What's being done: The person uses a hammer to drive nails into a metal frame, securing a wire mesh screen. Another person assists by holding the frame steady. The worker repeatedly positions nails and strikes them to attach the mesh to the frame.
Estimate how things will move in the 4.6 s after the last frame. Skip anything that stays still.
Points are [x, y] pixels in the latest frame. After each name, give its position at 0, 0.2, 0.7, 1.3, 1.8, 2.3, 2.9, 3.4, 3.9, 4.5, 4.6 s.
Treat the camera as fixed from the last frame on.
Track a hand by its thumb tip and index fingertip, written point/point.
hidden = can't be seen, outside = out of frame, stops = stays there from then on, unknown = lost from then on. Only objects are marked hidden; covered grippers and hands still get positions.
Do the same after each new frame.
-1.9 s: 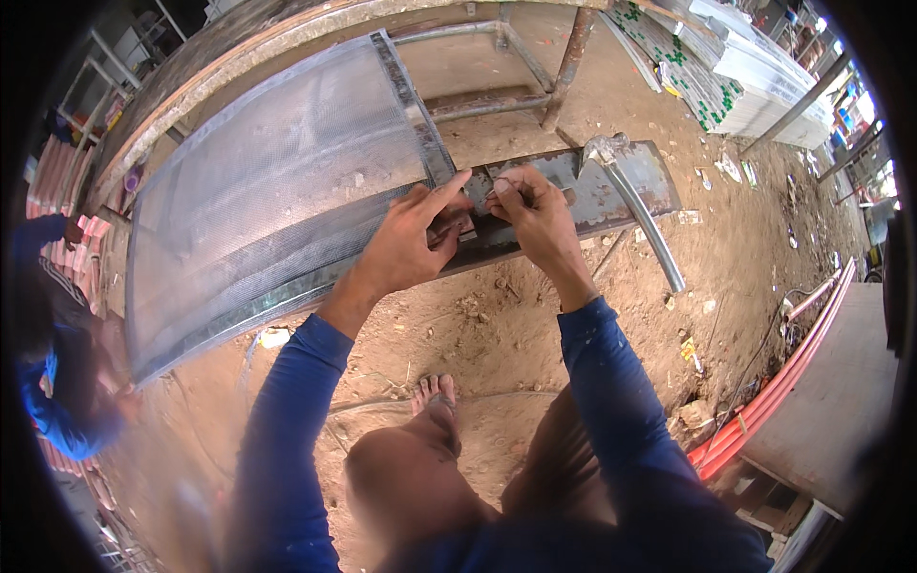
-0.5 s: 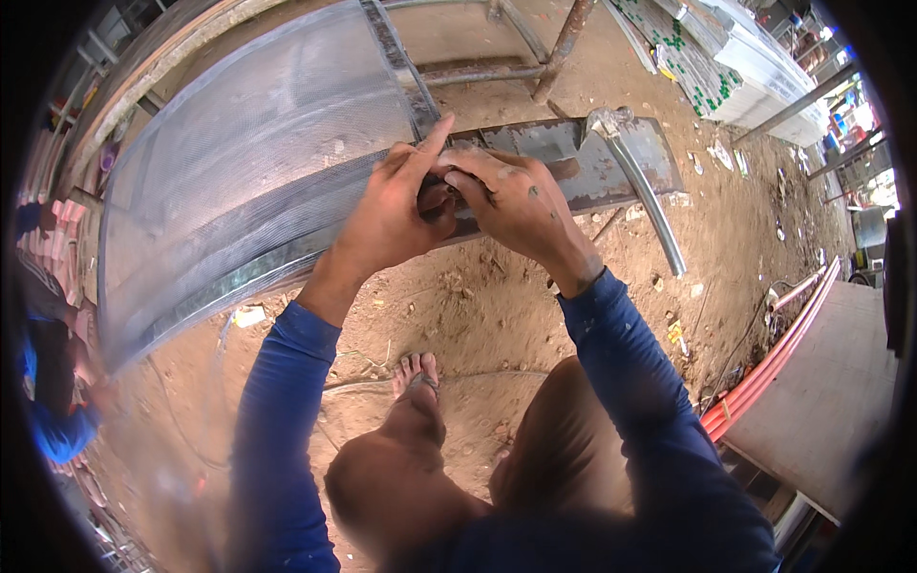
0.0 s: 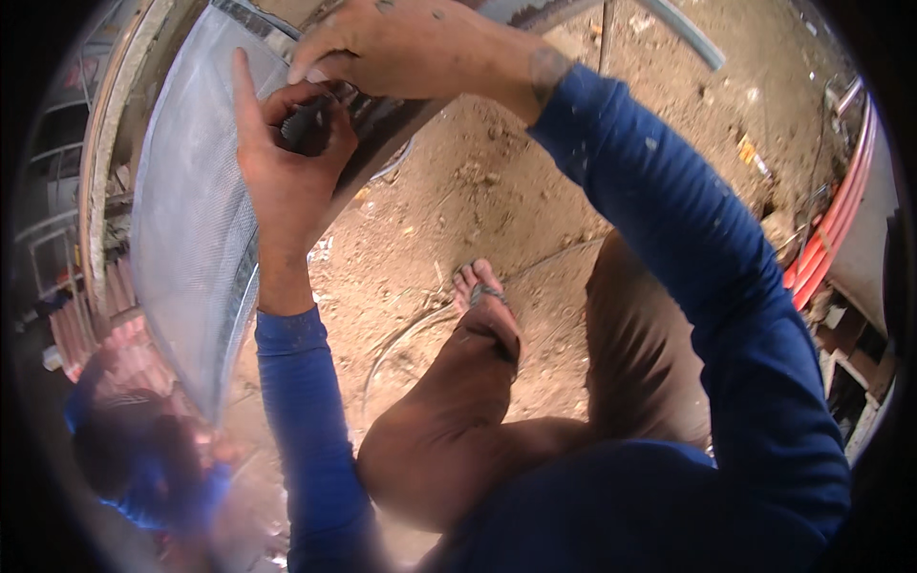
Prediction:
claw hammer with steel handle: [662, 11] [662, 11] [662, 11] [662, 11] [662, 11] [662, 11] [481, 54] [405, 84] [418, 24] hidden [426, 109]
small nail: [338, 87] [330, 91] [310, 106] [317, 87] [333, 84] [346, 96] [365, 104] [368, 99] [367, 102] [370, 98] hidden
left hand: [342, 113]/[249, 55] [338, 111]/[244, 56] [306, 108]/[249, 60] [317, 94]/[297, 54] [333, 107]/[272, 54] [358, 106]/[276, 36] [389, 124]/[308, 50] [391, 121]/[312, 44] stops
right hand: [325, 62]/[316, 65] [325, 61]/[324, 62] [326, 71]/[322, 68] [329, 73]/[332, 71] [357, 59]/[334, 66] [611, 11]/outside [412, 145]/[475, 157] [361, 145]/[438, 168] [354, 106]/[426, 125] [248, 132]/[367, 97] [380, 186]/[449, 170]

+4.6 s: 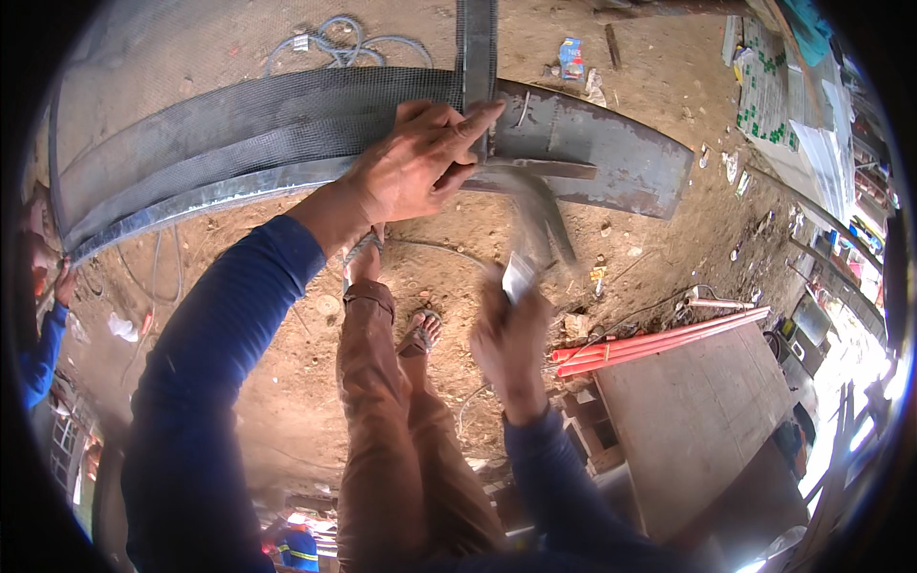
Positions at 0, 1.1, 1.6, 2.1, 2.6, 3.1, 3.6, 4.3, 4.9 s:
claw hammer with steel handle: [521, 269] [533, 265] [529, 270] [579, 299] [577, 330] [503, 256] [545, 169] [521, 150] [524, 143]
left hand: [464, 170]/[501, 101] [463, 169]/[468, 163] [455, 163]/[465, 161] [454, 164]/[463, 161] [452, 168]/[467, 162] [452, 165]/[465, 161] [463, 184]/[475, 147] [461, 184]/[491, 147] [481, 179]/[484, 145]
right hand: [483, 290]/[500, 289] [497, 281]/[501, 287] [492, 277]/[501, 290] [511, 299]/[512, 301] [501, 293]/[504, 302] [473, 259]/[485, 265] [513, 177]/[534, 163] [503, 159]/[521, 161] [504, 159]/[523, 157]

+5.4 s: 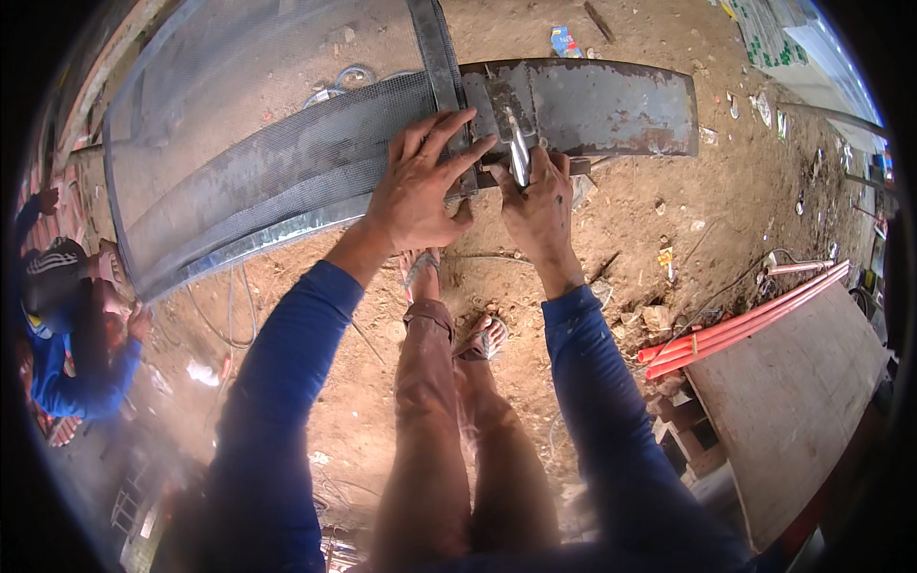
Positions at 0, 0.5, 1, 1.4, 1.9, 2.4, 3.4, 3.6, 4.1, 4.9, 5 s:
claw hammer with steel handle: [517, 150] [520, 153] [531, 262] [535, 278] [561, 303] [521, 292] [538, 207] [508, 208] [507, 198] [501, 173] [529, 208]
metal frame with wire mesh: [269, 97] [269, 97] [269, 97] [269, 97] [269, 97] [269, 97] [269, 97] [269, 97] [273, 96] [273, 103] [274, 118]
rusty flat metal bar: [536, 170] [529, 173] [529, 173] [529, 173] [529, 173] [529, 173] [529, 173] [529, 173] [541, 171] [542, 148] [534, 151]
left hand: [467, 196]/[488, 148] [469, 112]/[482, 84] [472, 117]/[479, 88] [474, 116]/[480, 87] [475, 112]/[482, 84] [475, 114]/[480, 87] [474, 116]/[479, 95] [476, 119]/[474, 106] [475, 122]/[472, 111] [472, 102]/[467, 89] [472, 103]/[469, 92]
right hand: [502, 173]/[517, 159] [496, 171]/[520, 168] [514, 275]/[521, 273] [502, 294]/[507, 282] [506, 292]/[501, 282] [485, 291]/[486, 282] [501, 211]/[515, 201] [481, 207]/[494, 206] [471, 196]/[480, 201] [481, 173]/[492, 178] [492, 199]/[512, 202]

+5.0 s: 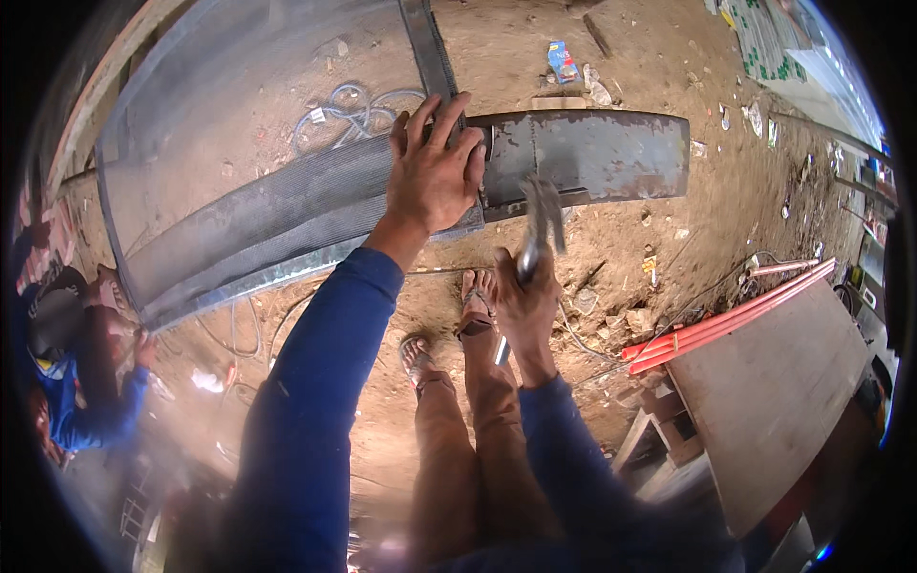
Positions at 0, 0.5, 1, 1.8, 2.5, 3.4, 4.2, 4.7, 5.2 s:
claw hammer with steel handle: [529, 255] [512, 288] [507, 288] [524, 304] [545, 308] [536, 179] [574, 175] [558, 111] [559, 111]
metal frame with wire mesh: [265, 126] [265, 126] [265, 126] [265, 126] [265, 126] [265, 126] [261, 153] [252, 157] [245, 157]
left hand: [479, 153]/[476, 140] [479, 149]/[479, 136] [478, 149]/[478, 136] [481, 147]/[479, 137] [479, 147]/[479, 135] [347, 209]/[314, 189] [277, 270]/[295, 269] [265, 276]/[285, 273] [275, 272]/[294, 269]
right hand: [496, 249]/[513, 246] [488, 293]/[499, 288] [485, 285]/[493, 289] [485, 292]/[489, 279] [497, 306]/[505, 297] [526, 202]/[546, 189] [543, 179]/[561, 179] [532, 129]/[552, 118] [536, 130]/[551, 121]

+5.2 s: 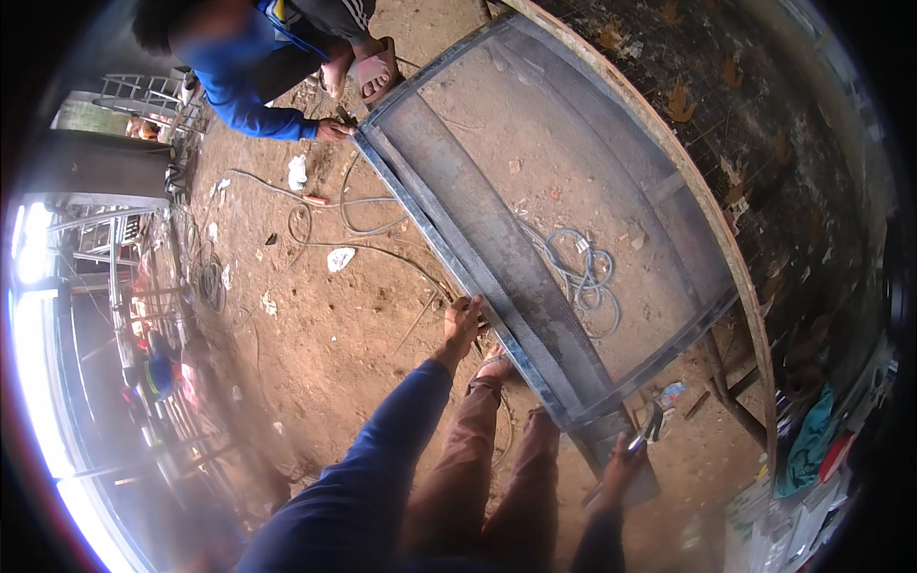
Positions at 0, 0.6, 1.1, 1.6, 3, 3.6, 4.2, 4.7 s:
claw hammer with steel handle: [639, 438] [643, 428] [637, 426] [635, 426] [625, 466] [604, 514] [613, 502] [533, 378]
left hand: [480, 295]/[482, 301] [482, 296]/[481, 300] [480, 297]/[478, 300] [481, 293]/[482, 297] [464, 279]/[448, 267] [817, 321]/[815, 318] [800, 256]/[795, 249] [452, 364]/[458, 359]
right hand: [625, 433]/[632, 434] [628, 425]/[640, 422] [622, 423]/[630, 422] [620, 421]/[630, 420] [613, 463]/[615, 471] [595, 508]/[591, 515] [601, 497]/[598, 501] [499, 382]/[512, 368]

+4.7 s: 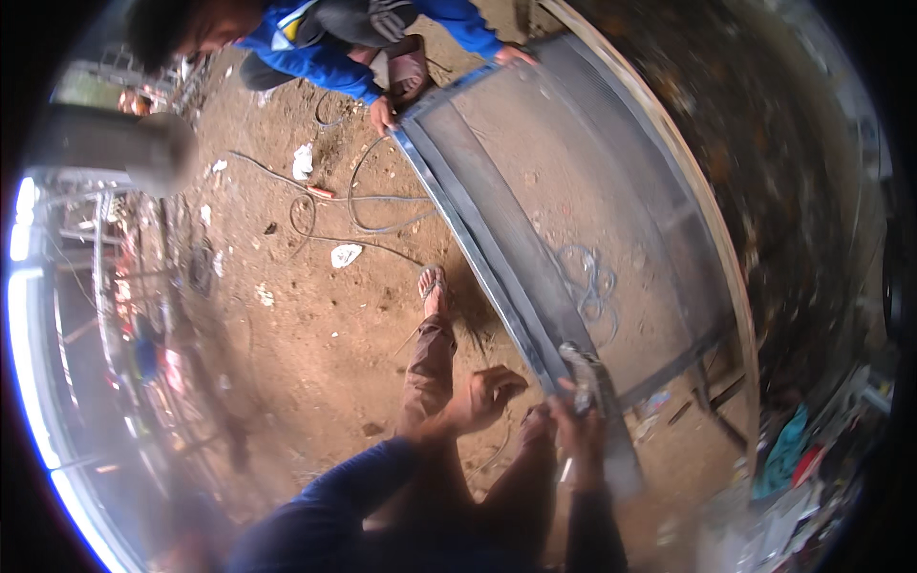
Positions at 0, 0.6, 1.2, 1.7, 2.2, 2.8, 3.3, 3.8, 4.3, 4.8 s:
claw hammer with steel handle: [582, 397] [430, 228] [441, 153] [428, 135] [429, 139] [412, 111] [412, 113] [410, 112] [408, 113] [402, 112]
metal frame with wire mesh: [580, 222] [580, 222] [580, 222] [580, 222] [580, 222] [546, 162] [528, 159] [512, 154] stops
left hand: [514, 385]/[520, 381] [405, 149]/[404, 165] [417, 137]/[418, 146] [410, 133]/[398, 132] [410, 137]/[398, 129] [407, 134]/[393, 128] [406, 137]/[390, 129] [398, 132]/[394, 130] [404, 132]/[400, 132] [397, 129]/[394, 128]
right hand: [554, 401]/[561, 387] [412, 226]/[418, 239] [427, 157]/[435, 162] [421, 148]/[426, 143] [424, 151]/[431, 149] [412, 118]/[410, 108] [409, 120]/[412, 114] [407, 120]/[415, 117] stops

